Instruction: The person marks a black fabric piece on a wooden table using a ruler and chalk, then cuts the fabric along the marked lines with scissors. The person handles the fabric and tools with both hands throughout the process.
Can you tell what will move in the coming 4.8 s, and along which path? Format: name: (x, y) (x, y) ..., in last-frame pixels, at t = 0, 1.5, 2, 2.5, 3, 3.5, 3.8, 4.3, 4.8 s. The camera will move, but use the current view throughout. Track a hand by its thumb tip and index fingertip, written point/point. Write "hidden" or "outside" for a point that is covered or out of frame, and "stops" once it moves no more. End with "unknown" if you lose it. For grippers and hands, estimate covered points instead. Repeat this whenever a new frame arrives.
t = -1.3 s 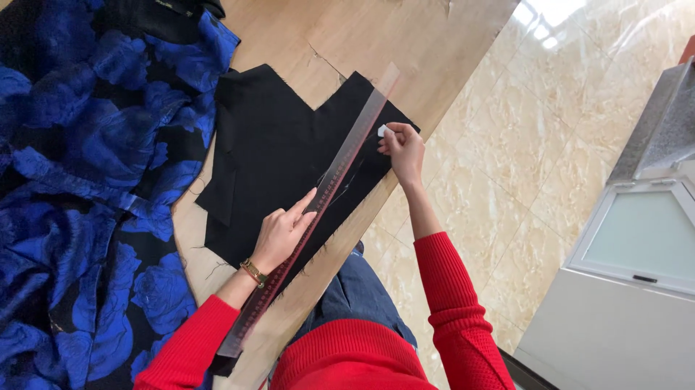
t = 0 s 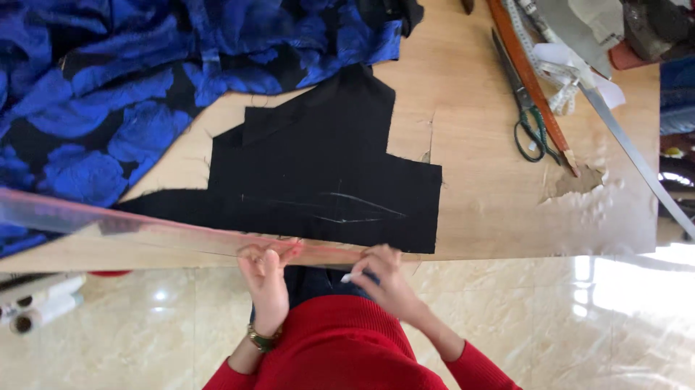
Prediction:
clear ruler with red edge: (179, 235) (244, 255) (250, 240) (247, 229) (254, 221) (214, 227) (209, 215) (210, 208) (212, 210)
white tailor's chalk: (346, 278) (386, 223) (358, 223) (330, 221) (277, 238) (339, 224) (331, 221) (304, 216) (290, 192)
left hand: (271, 253)/(266, 253) (248, 250)/(240, 247) (249, 237)/(243, 234) (247, 225)/(241, 225) (244, 221)/(239, 222) (205, 227)/(198, 226) (208, 213)/(202, 213) (212, 205)/(205, 205) (210, 204)/(206, 209)
right hand: (352, 277)/(355, 276) (392, 223)/(389, 223) (361, 226)/(361, 226) (334, 223)/(336, 225) (283, 241)/(284, 240) (346, 228)/(347, 228) (338, 223)/(340, 225) (314, 218)/(317, 222) (308, 195)/(308, 195)

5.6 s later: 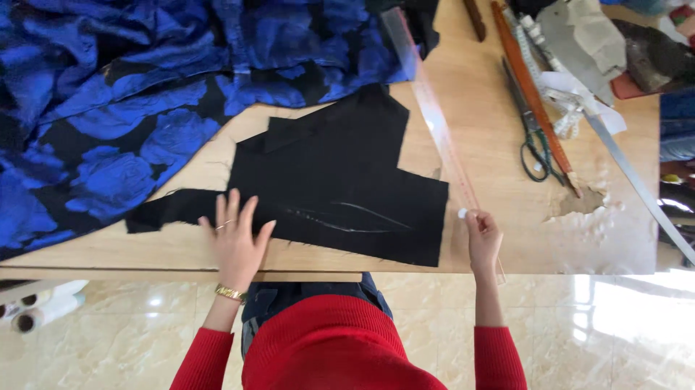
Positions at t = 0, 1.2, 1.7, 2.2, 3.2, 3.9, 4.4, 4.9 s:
clear ruler with red edge: (445, 152) (463, 143) stops
white tailor's chalk: (463, 213) (480, 201) stops
green-handled scissors: (529, 127) (539, 161) (467, 292) (400, 337) (459, 303) (516, 277) (496, 259) (485, 254)
left hand: (271, 221)/(255, 199) (254, 222)/(232, 213) (255, 227)/(243, 219) (260, 228)/(252, 221) (262, 230)/(252, 221) (431, 251)/(430, 247) (430, 251)/(437, 247) (428, 251)/(437, 248)
right hand: (469, 212)/(468, 215) (524, 197)/(529, 200) (476, 313)/(452, 283) (415, 349)/(384, 327) (476, 309)/(442, 290) (536, 282)/(496, 271) (507, 269)/(478, 251) (490, 262)/(465, 242)

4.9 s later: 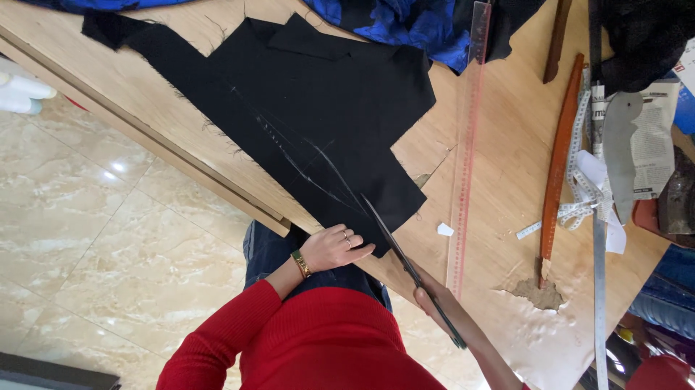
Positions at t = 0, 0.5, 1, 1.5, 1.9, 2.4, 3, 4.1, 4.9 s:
green-handled scissors: (412, 272) (401, 256) (389, 233) (380, 213) (377, 203) (364, 177) (340, 155) (318, 137) (303, 123)
right hand: (412, 285)/(404, 257) (403, 271)/(397, 247) (389, 248)/(384, 226) (380, 223)/(373, 204) (378, 214)/(370, 196) (368, 188)/(359, 172) (336, 165)/(332, 148) (311, 142)/(312, 137) (297, 129)/(300, 123)

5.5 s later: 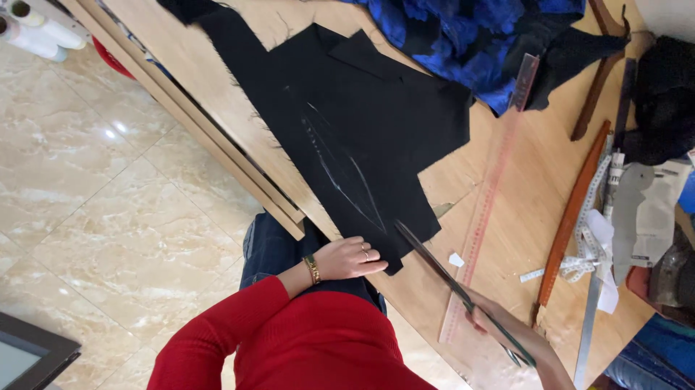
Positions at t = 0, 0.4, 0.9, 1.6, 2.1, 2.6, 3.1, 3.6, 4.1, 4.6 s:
green-handled scissors: (462, 292) (455, 299) (450, 294) (447, 290) (446, 288) (445, 287) (437, 282) (435, 283) (430, 281) (427, 280)
right hand: (469, 305)/(445, 289) (459, 317)/(443, 287) (456, 308)/(442, 284) (453, 315)/(437, 276) (452, 308)/(440, 279) (455, 307)/(435, 279) (445, 302)/(426, 276) (441, 302)/(426, 275) (430, 298)/(416, 271) (423, 295)/(414, 274)

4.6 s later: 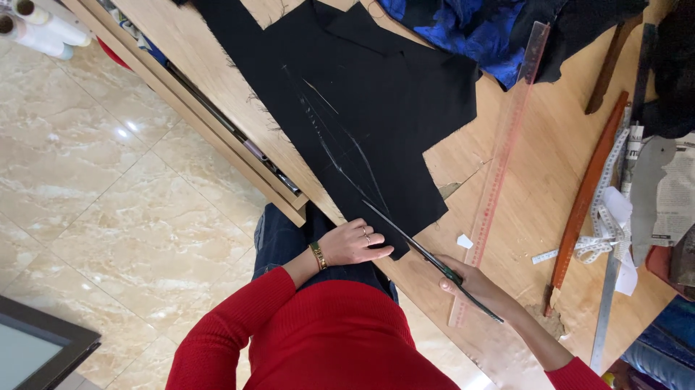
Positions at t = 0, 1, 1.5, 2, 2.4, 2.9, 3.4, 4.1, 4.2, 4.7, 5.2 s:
green-handled scissors: (433, 261) (400, 236) (393, 233) (374, 223) (364, 210) (360, 206) (339, 183) (320, 160) stops
left hand: (384, 252)/(389, 250) (384, 252)/(389, 249) (382, 255)/(384, 251) (371, 257)/(374, 256) (363, 264)/(368, 263) (356, 268)/(354, 265) (350, 270)/(346, 266) (346, 269)/(351, 272) (344, 269)/(350, 272) stops
right hand: (430, 276)/(420, 255) (396, 254)/(393, 244) (395, 250)/(388, 247) (372, 238)/(368, 233) (361, 224)/(355, 221) (357, 218)/(354, 220) (336, 192)/(330, 194) (313, 165)/(316, 185) (314, 165)/(318, 186) (305, 161)/(322, 178) (308, 164)/(314, 180)

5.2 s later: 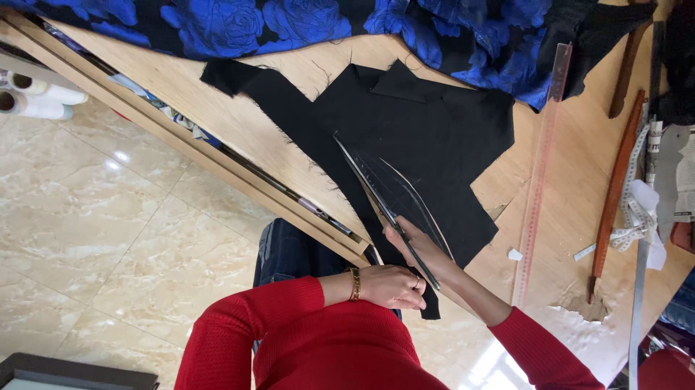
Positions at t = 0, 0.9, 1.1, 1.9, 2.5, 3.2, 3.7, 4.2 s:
green-handled scissors: (388, 216) (374, 199) (372, 199) (465, 230) (453, 223) (559, 185) stops
left hand: (417, 307)/(421, 309) (415, 310)/(412, 307) (414, 309)/(414, 308) (433, 267)/(445, 258) (375, 182)/(375, 179) (403, 127)/(408, 102) (369, 88)/(381, 67) (360, 86)/(369, 70)
right hand: (382, 226)/(382, 233) (371, 211)/(375, 207) (372, 211)/(373, 215) (468, 248)/(440, 241) (450, 238)/(425, 228) (526, 209)/(550, 201) (528, 209)/(559, 193) (423, 204)/(430, 198)

